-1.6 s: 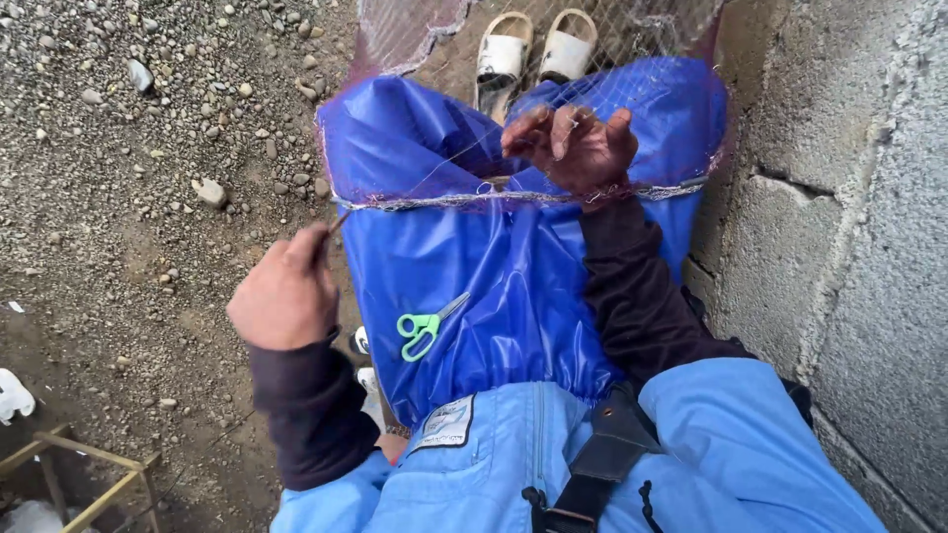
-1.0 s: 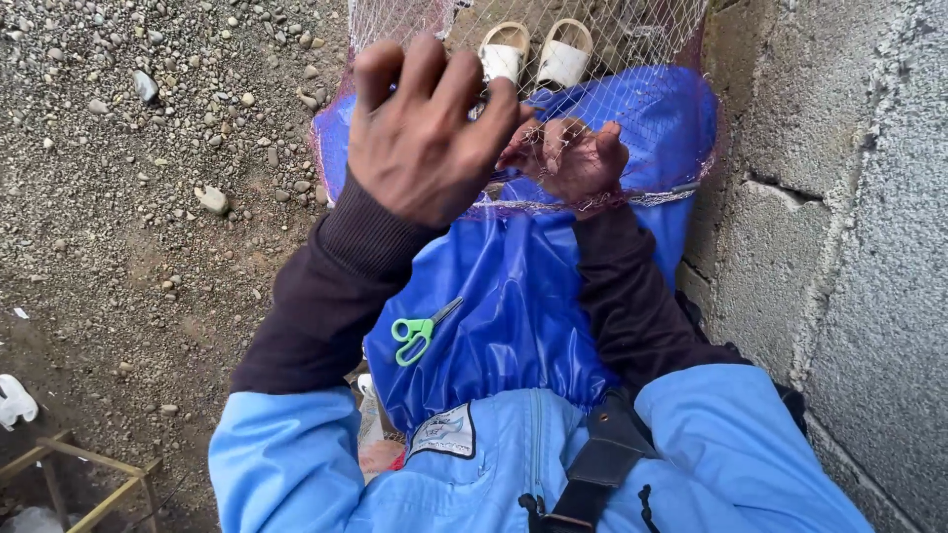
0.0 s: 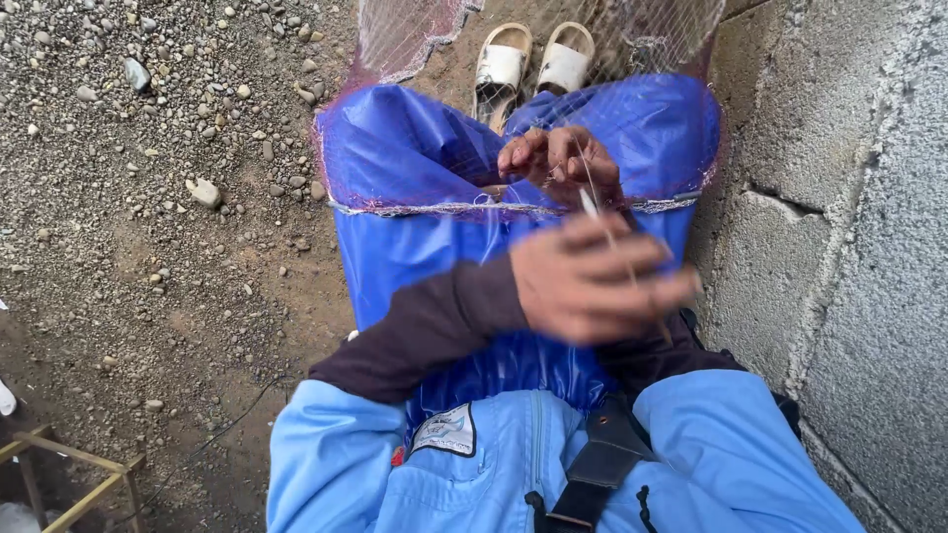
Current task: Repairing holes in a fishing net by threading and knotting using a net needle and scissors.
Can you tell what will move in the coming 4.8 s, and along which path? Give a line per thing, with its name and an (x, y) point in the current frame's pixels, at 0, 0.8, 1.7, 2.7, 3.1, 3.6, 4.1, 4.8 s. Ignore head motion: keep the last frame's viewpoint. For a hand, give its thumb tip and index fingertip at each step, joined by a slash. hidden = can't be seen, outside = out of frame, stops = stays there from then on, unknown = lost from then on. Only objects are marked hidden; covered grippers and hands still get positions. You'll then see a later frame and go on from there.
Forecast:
wooden net needle: (624, 264) (564, 287) (593, 261) (599, 260) (608, 260) (479, 209) (481, 131) (470, 139)
purple and white fishing net: (526, 110) (533, 124) (506, 122) (508, 120) (507, 121) (507, 118) (526, 124) (526, 125)
left hand: (651, 283)/(664, 283) (613, 297)/(621, 258) (660, 260)/(664, 199) (661, 258)/(663, 202) (670, 262)/(676, 203) (528, 201)/(537, 144) (509, 118)/(501, 105) (503, 125)/(496, 115)
right hand: (575, 162)/(562, 178) (604, 235)/(591, 200) (548, 114)/(573, 105) (548, 108)/(562, 102) (562, 106)/(564, 99) (564, 103)/(567, 95) (559, 116)/(564, 111) (559, 119)/(561, 115)

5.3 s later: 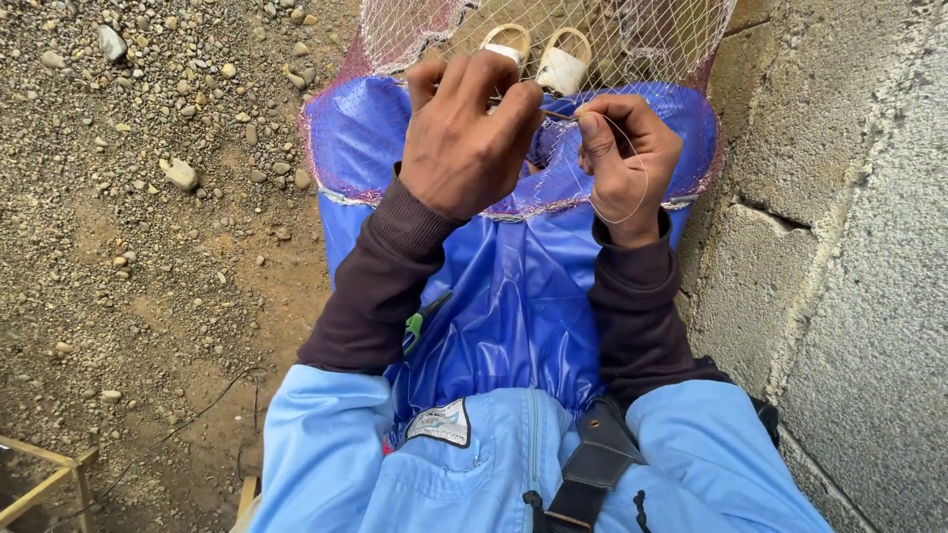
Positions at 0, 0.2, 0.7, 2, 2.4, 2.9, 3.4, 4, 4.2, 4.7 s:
wooden net needle: (496, 101) (485, 109) (556, 112) (489, 114) (483, 204) (527, 232) (545, 242) (589, 250) (611, 269) (626, 284)
purple and white fishing net: (551, 124) (545, 123) (460, 109) (535, 128) (516, 111) stops
left hand: (540, 95)/(529, 98) (531, 102)/(523, 92) (595, 118)/(601, 88) (497, 146)/(532, 109) (500, 202)/(509, 146) (554, 227)/(575, 192) (575, 238)/(594, 203) (626, 251)/(658, 202) (657, 270)/(692, 221) (674, 280)/(704, 240)
right hand: (580, 117)/(585, 115) (580, 116)/(585, 114) (582, 121)/(580, 118) (564, 121)/(568, 117) (565, 117)/(569, 113) (564, 117)/(563, 115) (586, 102)/(574, 92) (569, 109)/(571, 90) (567, 108)/(572, 91) (557, 101)/(569, 92)

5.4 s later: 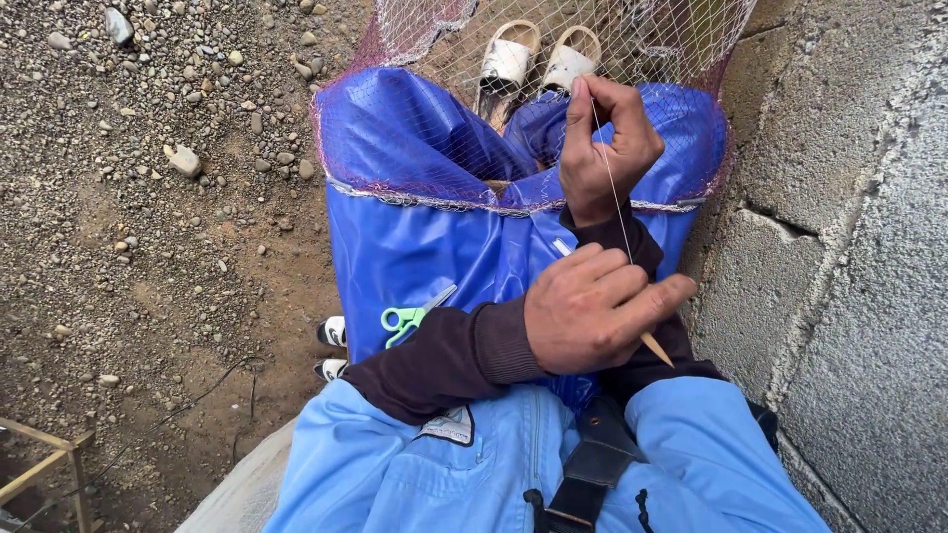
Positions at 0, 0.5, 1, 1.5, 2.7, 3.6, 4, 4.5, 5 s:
wooden net needle: (613, 303) (554, 274) (631, 260) (671, 232) (809, 137) (506, 132) (544, 53) (548, 59) (557, 75)
purple and white fishing net: (529, 110) (532, 110) (538, 111) (542, 110) (530, 108) (572, 115) (556, 136) (571, 140) (571, 154)
left hand: (658, 302)/(688, 272) (589, 254)/(609, 218) (662, 269)/(701, 221) (716, 245)/(743, 196) (864, 121)/(885, 121) (562, 115)/(572, 84) (591, 37)/(612, 8) (603, 47)/(623, 28) (615, 69)/(626, 43)
right hand: (575, 83)/(579, 88) (572, 82)/(592, 73) (568, 102)/(599, 119) (478, 126)/(520, 82) (475, 142)/(497, 101) (612, 99)/(631, 75) (591, 70)/(611, 44) (600, 75)/(619, 69) (601, 77)/(620, 84)

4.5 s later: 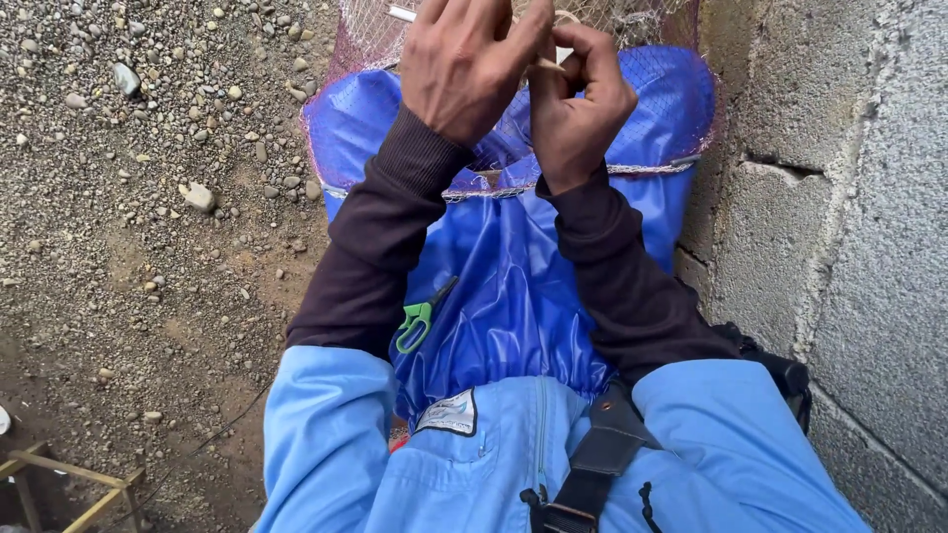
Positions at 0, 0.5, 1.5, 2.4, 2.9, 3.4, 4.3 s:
wooden net needle: (477, 40) (486, 54) (515, 200) (439, 69) (461, 73) (569, 230) (475, 112)
purple and white fishing net: (518, 118) (519, 133) (512, 97) (524, 98) (542, 104) (504, 89) (634, 66)
left hand: (531, 18)/outside (545, 39)/(545, 9) (558, 185)/(575, 146) (493, 46)/(479, 32) (523, 80)/(516, 60) (585, 213)/(610, 199) (515, 102)/(549, 74)
right hand: (535, 48)/(551, 37) (536, 50)/(552, 53) (585, 88)/(569, 88) (557, 58)/(559, 49) (556, 55)/(558, 40) (576, 61)/(576, 31) (543, 74)/(552, 44)

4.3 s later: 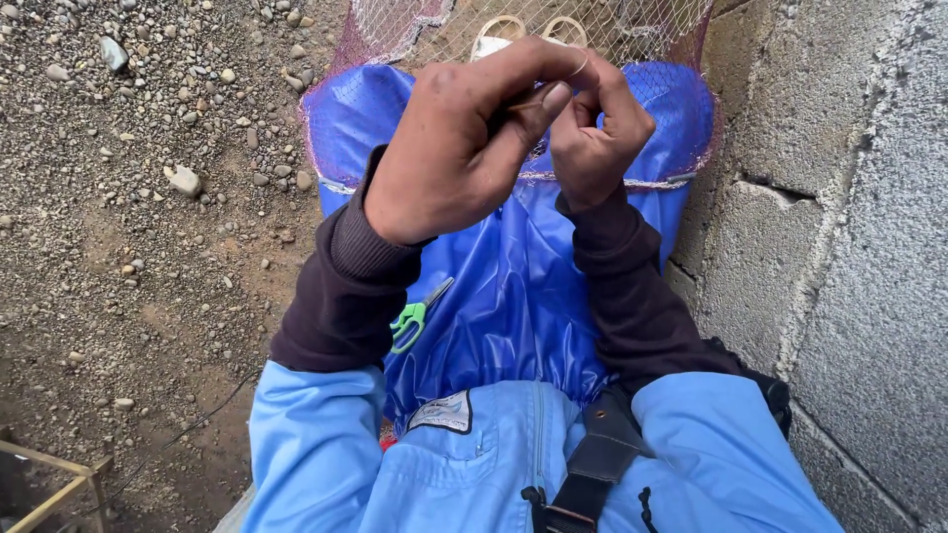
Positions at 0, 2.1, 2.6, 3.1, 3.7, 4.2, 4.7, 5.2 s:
wooden net needle: (511, 111) (339, 146) stops
green-handled scissors: (415, 312) (415, 312) (410, 311) (387, 324) (518, 178) (541, 166) (541, 160) (542, 157)
purple and white fishing net: (644, 81) (484, 106) (484, 106) (484, 106) (496, 103) stops
left hand: (547, 105)/(585, 79) (372, 158)/(363, 127) (410, 316)/(409, 295) (387, 339)/(387, 306) (520, 205)/(535, 184) (533, 177)/(563, 181) stops

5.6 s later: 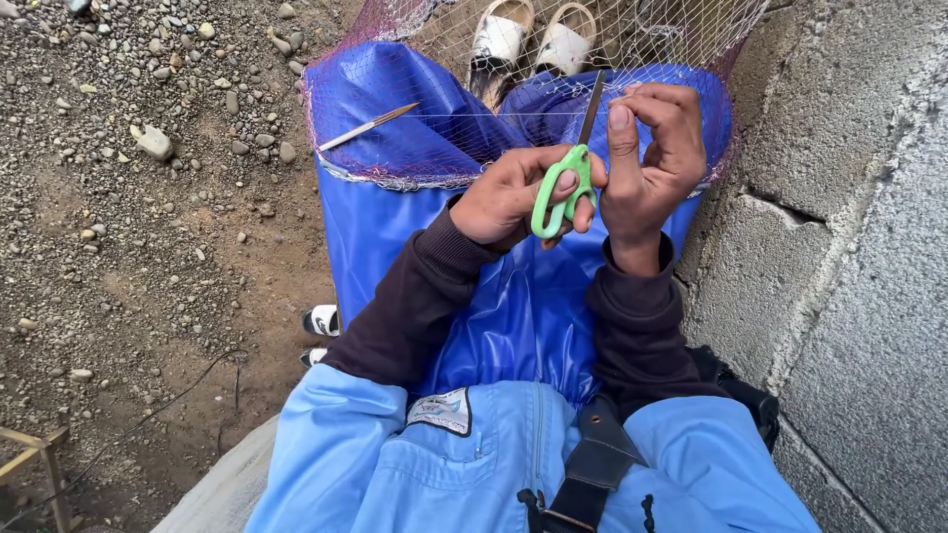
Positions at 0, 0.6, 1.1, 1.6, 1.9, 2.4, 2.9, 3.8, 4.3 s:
wooden net needle: (367, 126) (367, 126) (367, 126) (367, 126) (367, 126) (367, 126) (367, 126) (397, 126) (376, 152)
green-handled scissors: (576, 157) (573, 176) (585, 164) (586, 160) (583, 159) (583, 159) (472, 263) (453, 298) (453, 298)
purple and white fishing net: (524, 92) (523, 93) (518, 92) (519, 93) (519, 94) (519, 95) (523, 97) (556, 96) (559, 95)
left hand: (573, 175)/(601, 179) (572, 193)/(602, 191) (587, 180)/(613, 183) (589, 182)/(611, 180) (589, 179)/(608, 181) (584, 179)/(605, 181) (456, 278)/(462, 243) (405, 144)/(392, 127) (395, 149)/(391, 135)
right hand: (616, 110)/(615, 107) (624, 103)/(625, 104) (625, 102)/(626, 105) (620, 105)/(621, 105) (617, 106)/(615, 103) (615, 106)/(613, 104) (617, 106)/(620, 111) (645, 110)/(651, 102) (641, 112)/(643, 106)

